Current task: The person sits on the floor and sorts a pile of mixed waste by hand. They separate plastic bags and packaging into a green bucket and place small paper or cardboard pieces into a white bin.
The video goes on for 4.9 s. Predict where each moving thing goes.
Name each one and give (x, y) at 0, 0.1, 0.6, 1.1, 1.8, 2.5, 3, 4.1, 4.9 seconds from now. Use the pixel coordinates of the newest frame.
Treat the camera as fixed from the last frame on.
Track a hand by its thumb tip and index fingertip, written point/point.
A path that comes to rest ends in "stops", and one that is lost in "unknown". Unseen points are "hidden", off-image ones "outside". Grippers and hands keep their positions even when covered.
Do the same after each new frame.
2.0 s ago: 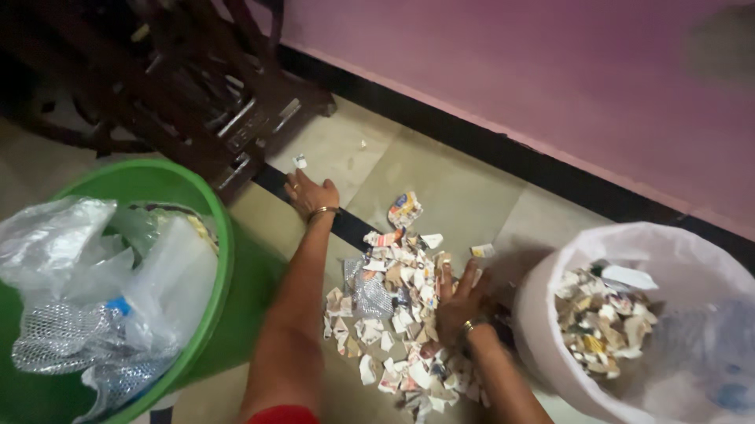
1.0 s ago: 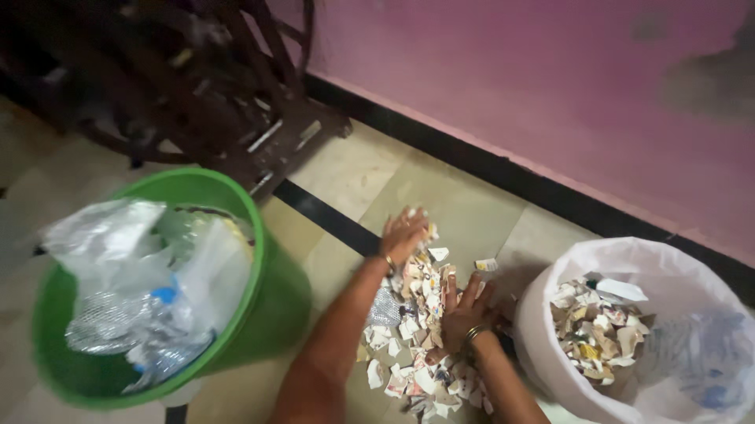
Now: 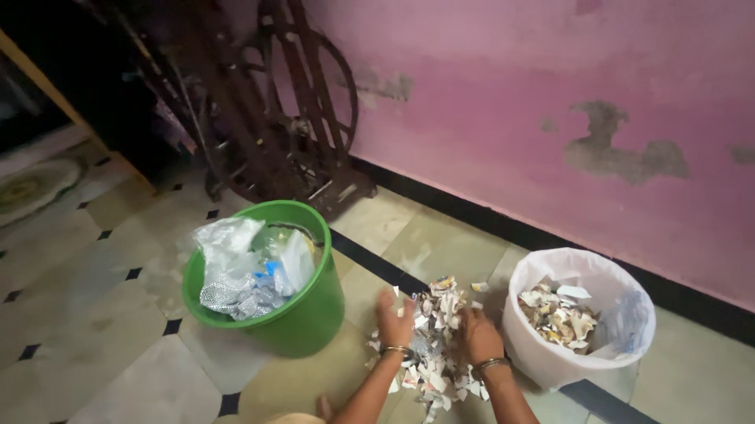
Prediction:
green plastic bucket: (265, 277) (265, 277) (270, 285) (319, 272) (324, 266) stops
pile of torn paper scraps: (435, 342) (435, 344) (436, 344) (431, 351) (414, 345) (410, 345) (422, 349) (423, 359) (433, 348)
silver bubble wrap piece: (422, 342) (415, 340) (415, 340) (406, 347) (393, 347) (404, 349) (388, 341) (407, 345) (414, 333)
left hand: (409, 296)/(385, 286) (359, 288)/(360, 297) (308, 286)/(338, 280) (341, 295)/(369, 300) (395, 355)/(380, 331) (407, 386)/(403, 362) (398, 380)/(391, 356) (409, 373)/(413, 355) (432, 391)/(424, 344)
right hand: (462, 332)/(460, 312) (452, 353)/(453, 356) (431, 390)/(429, 387) (419, 389)/(407, 369) (410, 369)/(407, 350) (423, 362)/(427, 331) (493, 321)/(519, 317) (398, 314)/(399, 300) (451, 387)/(447, 351)

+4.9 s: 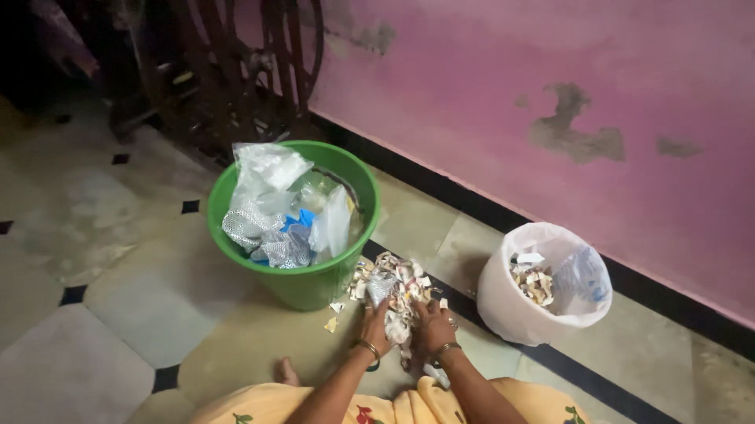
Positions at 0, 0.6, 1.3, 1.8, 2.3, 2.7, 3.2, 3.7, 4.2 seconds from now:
pile of torn paper scraps: (399, 300) (397, 296) (393, 290) (396, 284) (396, 284) (394, 286) (388, 285) stops
silver bubble wrap piece: (380, 289) (393, 323) (399, 315) (403, 309) (401, 297) (399, 288) (397, 277) (402, 276) (412, 278)
left hand: (396, 339)/(389, 297) (380, 306)/(371, 295) (393, 346)/(384, 294) (396, 325)/(391, 288) (381, 314)/(363, 292) (409, 328)/(377, 283) (402, 335)/(397, 294) (402, 340)/(399, 294) (404, 323)/(400, 290)
right hand: (416, 334)/(413, 303) (417, 317)/(417, 294) (418, 324)/(424, 259) (420, 295)/(413, 275) (416, 312)/(414, 262) (421, 313)/(424, 278) (412, 276)/(403, 250) (429, 300)/(428, 247) (433, 299)/(432, 277)

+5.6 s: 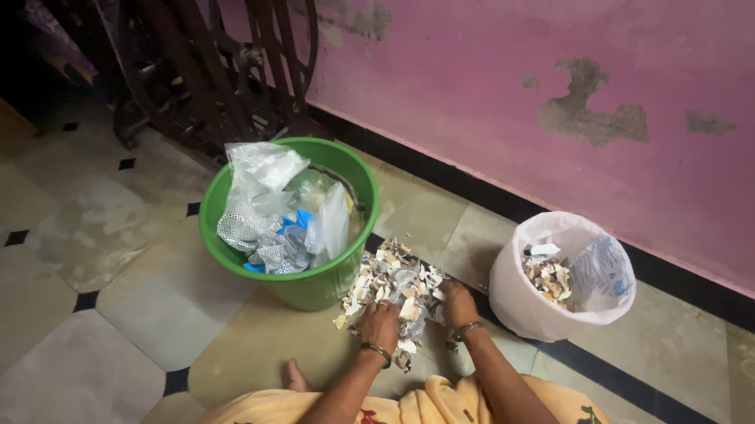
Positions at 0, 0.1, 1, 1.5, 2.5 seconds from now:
pile of torn paper scraps: (394, 292) (393, 292) (387, 294) (398, 307) (389, 305)
silver bubble wrap piece: (407, 286) (403, 281) (398, 272) (396, 290) (393, 282)
left hand: (392, 316)/(397, 311) (393, 319)/(399, 308) (411, 317)/(405, 283) (400, 241)/(376, 219) (444, 286)/(456, 278)
right hand: (447, 295)/(440, 285) (449, 296)/(443, 282) (424, 338)/(413, 277) (417, 321)/(411, 284) (409, 303)/(420, 286)

